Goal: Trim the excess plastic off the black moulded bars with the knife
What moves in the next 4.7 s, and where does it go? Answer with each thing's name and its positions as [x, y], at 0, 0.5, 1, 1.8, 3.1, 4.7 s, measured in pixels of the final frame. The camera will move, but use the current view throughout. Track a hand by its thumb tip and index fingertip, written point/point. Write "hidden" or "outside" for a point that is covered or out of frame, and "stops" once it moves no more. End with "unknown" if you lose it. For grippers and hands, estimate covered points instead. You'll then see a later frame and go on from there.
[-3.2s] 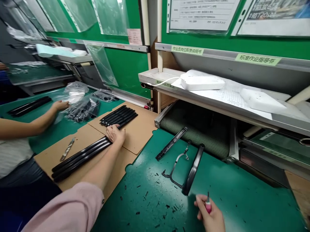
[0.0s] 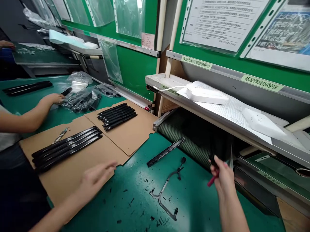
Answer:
pink-handled knife: [214, 179] hidden hidden [171, 187] [196, 142] outside
black moulded bar: [213, 155] [145, 189] [134, 168] [81, 166] [77, 170] hidden
black moulded bar: [166, 151] [166, 151] [166, 151] [166, 151] [136, 165] hidden
branched black plastic sprue: [164, 188] [164, 188] [164, 188] [168, 189] hidden outside
left hand: [111, 169]/[118, 161] [154, 185]/[158, 170] [136, 181]/[138, 183] [92, 164]/[92, 158] [140, 168]/[140, 160] outside

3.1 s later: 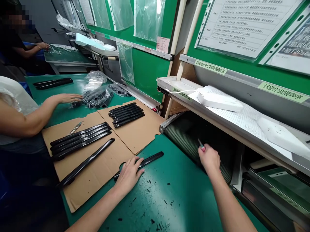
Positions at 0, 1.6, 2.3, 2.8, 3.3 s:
pink-handled knife: [203, 148] outside hidden hidden hidden
black moulded bar: [140, 164] hidden outside stops
left hand: [144, 167]/[145, 160] outside outside outside unknown
right hand: [201, 149]/[202, 153] outside outside unknown

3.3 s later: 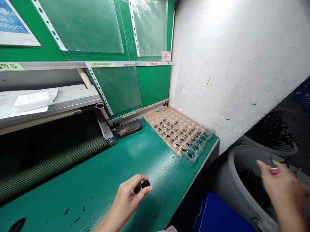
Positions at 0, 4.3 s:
pink-handled knife: [274, 169] outside
black moulded bar: [16, 226] outside
right hand: [258, 161]/[269, 164] outside

